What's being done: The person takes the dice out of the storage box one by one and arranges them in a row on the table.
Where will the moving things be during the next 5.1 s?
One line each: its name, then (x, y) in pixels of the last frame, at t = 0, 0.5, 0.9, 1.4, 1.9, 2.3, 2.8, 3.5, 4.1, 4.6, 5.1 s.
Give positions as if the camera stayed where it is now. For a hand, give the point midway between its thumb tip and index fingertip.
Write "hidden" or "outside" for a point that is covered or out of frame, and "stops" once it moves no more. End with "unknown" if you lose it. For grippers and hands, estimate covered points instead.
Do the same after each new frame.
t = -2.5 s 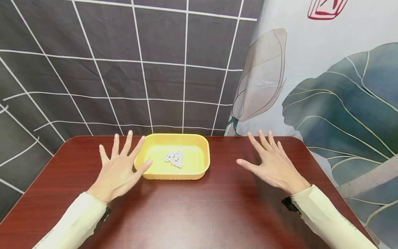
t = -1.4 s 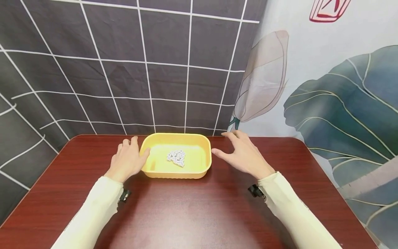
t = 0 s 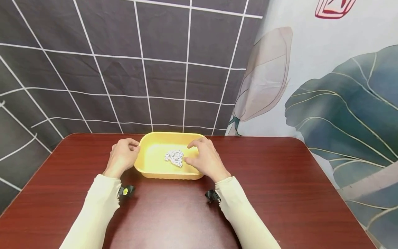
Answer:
small white die: hidden hidden hidden hidden hidden (185, 160) (190, 153) (207, 147) (215, 149) (217, 154) (218, 156)
right hand: (188, 155) (185, 166) (184, 169) (185, 168) (185, 166) (188, 163) (195, 156) (210, 149) (219, 151) (221, 156) (221, 157)

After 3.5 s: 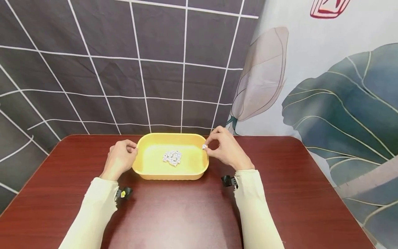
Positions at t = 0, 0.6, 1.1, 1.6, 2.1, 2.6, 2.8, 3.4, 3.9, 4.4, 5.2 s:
small white die: (205, 147) (213, 149) (215, 154) stops
right hand: (208, 149) (217, 151) (219, 156) (219, 157) (218, 148) (204, 147) (199, 148) (187, 156) (187, 166) (185, 165) (183, 164)

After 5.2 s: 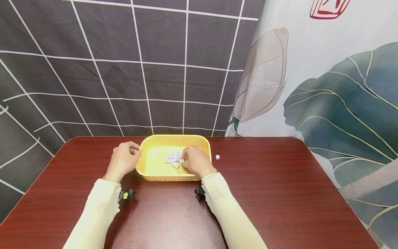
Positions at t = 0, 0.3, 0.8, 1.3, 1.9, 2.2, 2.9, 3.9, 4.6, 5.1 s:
small white die: hidden hidden (183, 155) (191, 152) (203, 147) (212, 147) (222, 150) (221, 157) stops
right hand: (184, 165) (185, 162) (187, 158) (195, 154) (207, 150) (215, 150) (226, 152) (226, 159) (226, 157) (223, 150)

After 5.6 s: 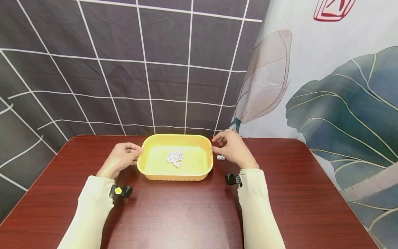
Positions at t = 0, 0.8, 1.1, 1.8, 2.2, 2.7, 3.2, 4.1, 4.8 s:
small white die: hidden hidden hidden hidden hidden (181, 161) (186, 156) (198, 149) (212, 147)
right hand: (215, 146) (195, 153) (189, 157) (182, 168) (182, 169) (185, 165) (189, 159) (201, 152) (214, 150)

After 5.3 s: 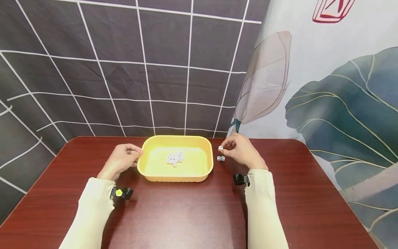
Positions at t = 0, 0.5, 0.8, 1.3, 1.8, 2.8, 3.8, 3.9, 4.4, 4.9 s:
small white die: (221, 148) (226, 151) (228, 153) (228, 158) stops
right hand: (224, 151) (229, 154) (233, 156) (232, 160) (231, 161) (216, 150) (197, 153) (196, 153) (188, 156) (186, 160)

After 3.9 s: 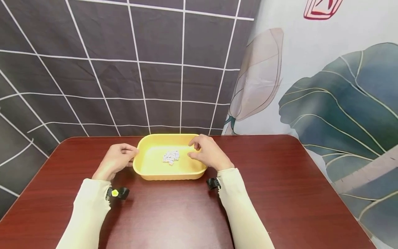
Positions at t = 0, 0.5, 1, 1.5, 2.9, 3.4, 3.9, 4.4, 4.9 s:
small white die: hidden hidden hidden hidden (180, 156) (182, 154) (189, 150) (199, 147) (209, 144)
right hand: (191, 151) (184, 154) (182, 158) (181, 160) (183, 159) (186, 157) (193, 153) (203, 150) (213, 147)

